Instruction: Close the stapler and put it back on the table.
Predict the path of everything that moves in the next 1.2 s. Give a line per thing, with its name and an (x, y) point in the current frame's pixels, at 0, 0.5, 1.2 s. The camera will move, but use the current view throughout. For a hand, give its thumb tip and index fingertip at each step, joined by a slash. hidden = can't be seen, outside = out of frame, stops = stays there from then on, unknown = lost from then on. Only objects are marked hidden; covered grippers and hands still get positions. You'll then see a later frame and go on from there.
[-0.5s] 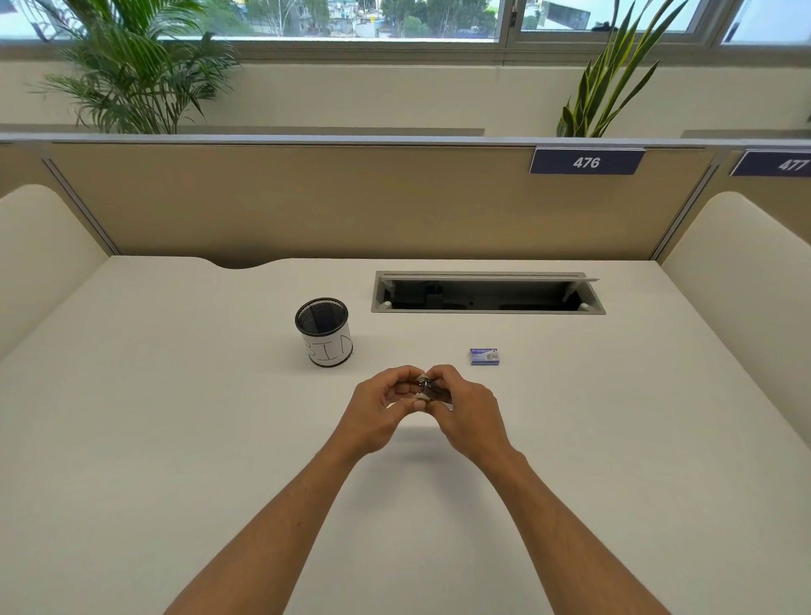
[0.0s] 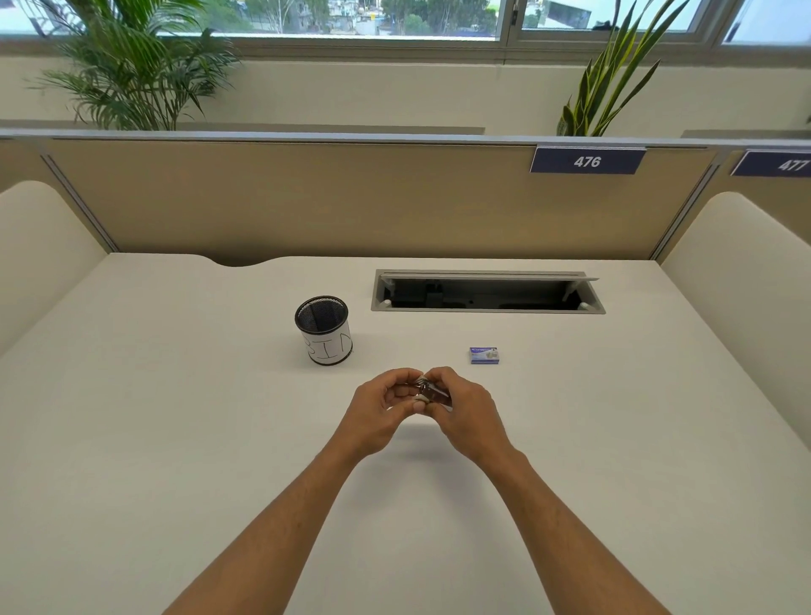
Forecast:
small metal stapler: (430, 391) (427, 405) (424, 411)
left hand: (422, 405)/(423, 375) (407, 416)/(407, 387) (402, 420)/(399, 389)
right hand: (417, 402)/(424, 380) (427, 420)/(424, 394) (431, 422)/(426, 398)

